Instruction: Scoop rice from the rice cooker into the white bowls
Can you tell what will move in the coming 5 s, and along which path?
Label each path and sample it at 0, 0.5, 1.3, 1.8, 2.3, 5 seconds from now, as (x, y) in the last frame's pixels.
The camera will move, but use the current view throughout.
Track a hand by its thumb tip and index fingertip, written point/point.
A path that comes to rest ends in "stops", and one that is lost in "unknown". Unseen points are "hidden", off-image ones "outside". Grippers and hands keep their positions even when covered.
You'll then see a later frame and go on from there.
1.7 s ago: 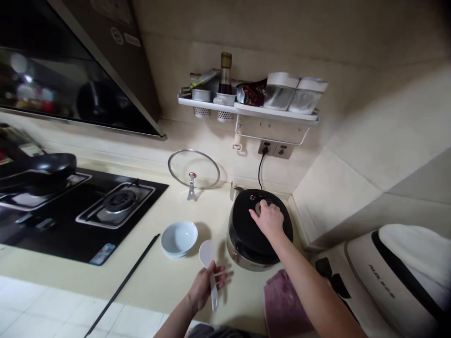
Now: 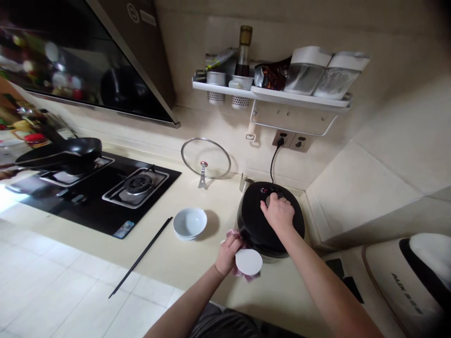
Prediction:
white plastic rice paddle: (241, 257) (248, 276) (244, 293) (245, 292) hidden (250, 286)
black rice cooker lid: (271, 218) (269, 218) (270, 216) (270, 218) (269, 219) (313, 218)
pink cloth: (240, 255) (244, 268) (277, 299) (272, 289) stops
left hand: (242, 246)/(245, 245) (251, 268)/(254, 270) (248, 284)/(255, 287) (253, 293)/(257, 294) unknown
right hand: (264, 201)/(274, 200) (264, 201)/(273, 200) (264, 202)/(273, 199) (265, 202)/(274, 200) (265, 201)/(274, 201) (332, 202)/(331, 196)

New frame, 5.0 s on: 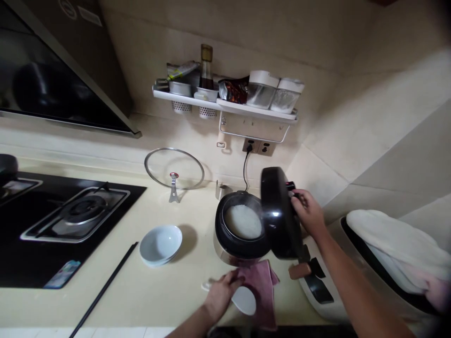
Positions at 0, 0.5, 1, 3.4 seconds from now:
white plastic rice paddle: (233, 296) (237, 302) (191, 311) (270, 207)
black rice cooker lid: (280, 214) (283, 252) (285, 294) (283, 232)
left hand: (234, 290)/(245, 282) (239, 306)/(246, 287) (199, 306)/(206, 293) (151, 247)/(145, 243)

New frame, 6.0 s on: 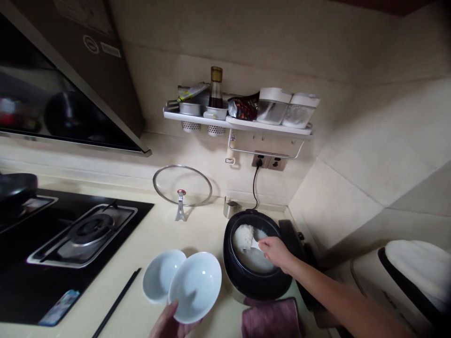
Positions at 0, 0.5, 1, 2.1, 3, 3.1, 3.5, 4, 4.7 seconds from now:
white plastic rice paddle: (253, 243) (279, 237) (261, 240) (261, 244) (261, 247) (263, 247) (263, 250) (265, 253) (253, 251)
white ceramic bowl: (195, 286) (244, 239) (249, 240) (229, 248) (192, 273) (192, 267) (148, 233) (139, 239) (139, 241)
left hand: (182, 298)/(182, 284) (240, 244)/(227, 228) (251, 243)/(235, 232) (222, 265)/(213, 238) (182, 292)/(176, 267) (180, 286)/(174, 261) (145, 245)/(144, 235) (139, 247)/(138, 245) (158, 274)/(154, 261)
right hand: (261, 245)/(260, 255) (287, 247)/(281, 239) (280, 258)/(266, 244) (276, 270)/(268, 252) (271, 242)/(270, 250) (269, 243)/(271, 255) unknown

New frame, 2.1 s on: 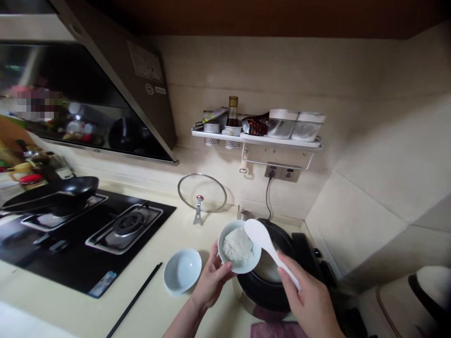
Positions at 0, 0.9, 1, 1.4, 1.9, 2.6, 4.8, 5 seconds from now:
white plastic rice paddle: (268, 246) (271, 255) (273, 256) (274, 258) (275, 262) (263, 258) (264, 253) (268, 252)
white ceramic bowl: (239, 247) (207, 269) (207, 263) (173, 231) (164, 236) stops
white ceramic bowl: (183, 269) (183, 269) (183, 269) (183, 269) (183, 269) (183, 270) hidden (203, 276)
left hand: (232, 261)/(225, 238) (197, 283)/(192, 262) (196, 278)/(192, 257) (169, 239)/(169, 232) (164, 242)/(163, 241) (177, 268)/(174, 257) unknown
right hand: (281, 271)/(274, 255) (281, 252)/(280, 260) (280, 253)/(281, 265) unknown

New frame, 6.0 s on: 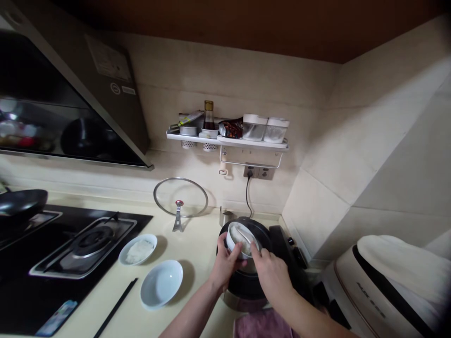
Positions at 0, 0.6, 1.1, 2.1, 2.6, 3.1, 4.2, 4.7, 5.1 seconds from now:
white plastic rice paddle: (247, 239) (238, 245) (228, 258) hidden hidden (263, 250) (248, 233) (245, 243) (244, 249)
white ceramic bowl: (242, 240) (233, 240) (224, 243) (182, 266) (82, 308) (85, 297) stops
white ceramic bowl: (162, 284) (162, 284) (162, 284) (162, 284) (162, 284) (162, 284) (195, 310) stops
left hand: (242, 240)/(230, 233) (230, 246)/(218, 236) (217, 253)/(206, 239) (160, 286)/(160, 268) (71, 322)/(67, 313) (124, 300)/(119, 303) (175, 328)/(192, 299) (174, 328)/(189, 302) unknown
right hand: (262, 258)/(252, 244) (256, 269)/(246, 253) (250, 284)/(240, 266) unknown

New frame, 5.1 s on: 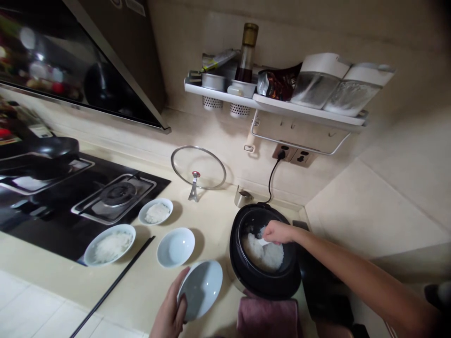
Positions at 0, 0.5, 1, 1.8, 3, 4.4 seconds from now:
white plastic rice paddle: (261, 241) (264, 247) (272, 244) (268, 235) (267, 239) hidden
white ceramic bowl: (201, 290) (199, 289) (201, 273) (261, 229) (230, 232) (133, 288)
right hand: (268, 241)/(271, 245) (268, 246)/(272, 249) (279, 244)/(284, 250) (286, 250)/(275, 243) (283, 273)/(273, 255) unknown

